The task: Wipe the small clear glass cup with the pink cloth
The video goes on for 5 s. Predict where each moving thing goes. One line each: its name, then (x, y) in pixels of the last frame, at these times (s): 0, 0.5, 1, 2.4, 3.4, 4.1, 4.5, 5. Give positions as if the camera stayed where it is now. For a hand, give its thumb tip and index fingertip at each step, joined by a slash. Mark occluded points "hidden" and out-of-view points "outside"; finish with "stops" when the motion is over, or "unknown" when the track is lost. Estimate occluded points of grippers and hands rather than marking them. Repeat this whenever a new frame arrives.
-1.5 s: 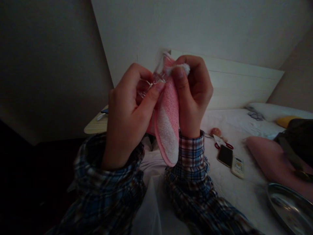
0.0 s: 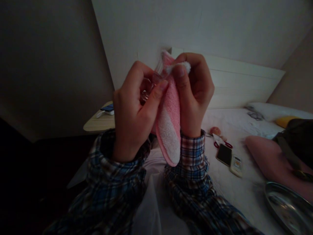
small clear glass cup: (155, 82) (161, 77) (157, 88) (158, 81) (161, 84) (161, 82) (158, 87) (161, 79)
pink and white striped cloth: (171, 110) (173, 111) (170, 112) (171, 113) (171, 116) (169, 115) (171, 116) (170, 114)
left hand: (169, 83)/(163, 85) (167, 82)/(162, 103) (171, 87)/(165, 91) (157, 76)/(158, 100) (161, 81)/(163, 101) (159, 80)/(161, 101) (156, 79)/(160, 99) (164, 84)/(165, 99)
right hand: (180, 68)/(176, 68) (180, 68)/(176, 68) (179, 71)/(175, 71) (176, 70)/(171, 71) (179, 73)/(173, 74) (177, 73)/(171, 74) (176, 74)/(172, 75) (178, 72)/(172, 75)

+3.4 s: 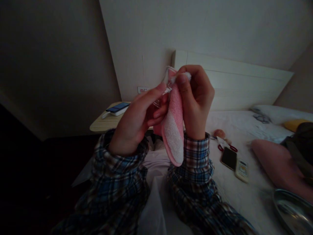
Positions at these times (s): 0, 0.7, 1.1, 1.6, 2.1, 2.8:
left hand: (166, 84)/(167, 103) (164, 83)/(165, 103) (161, 82)/(164, 101) (168, 87)/(169, 101) (169, 89)/(169, 101) (165, 91)/(168, 101)

